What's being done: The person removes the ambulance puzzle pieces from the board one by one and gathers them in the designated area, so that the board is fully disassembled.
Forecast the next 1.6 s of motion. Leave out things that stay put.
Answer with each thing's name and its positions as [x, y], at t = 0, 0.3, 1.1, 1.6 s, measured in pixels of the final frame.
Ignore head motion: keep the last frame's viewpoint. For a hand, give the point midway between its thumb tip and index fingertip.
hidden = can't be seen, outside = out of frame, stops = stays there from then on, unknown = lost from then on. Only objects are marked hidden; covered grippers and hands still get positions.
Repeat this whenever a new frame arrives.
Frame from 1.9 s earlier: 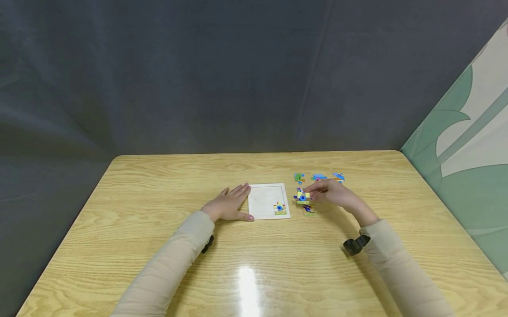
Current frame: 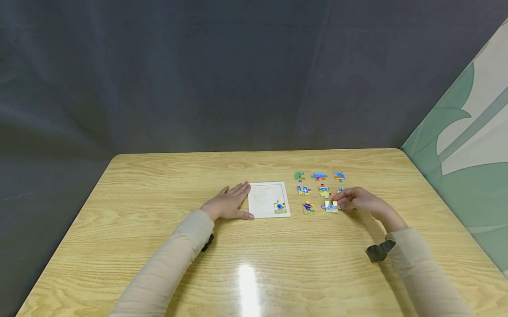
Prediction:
right hand: [342, 205] [343, 205] [343, 204] [339, 193]

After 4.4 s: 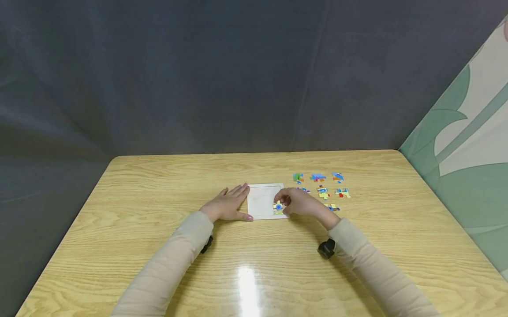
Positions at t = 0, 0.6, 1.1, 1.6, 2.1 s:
yellow corner puzzle piece with blue wheel: [279, 208] [279, 207] [287, 201] [307, 195] hidden
right hand: [286, 208] [287, 205] [296, 196] [314, 190] unknown

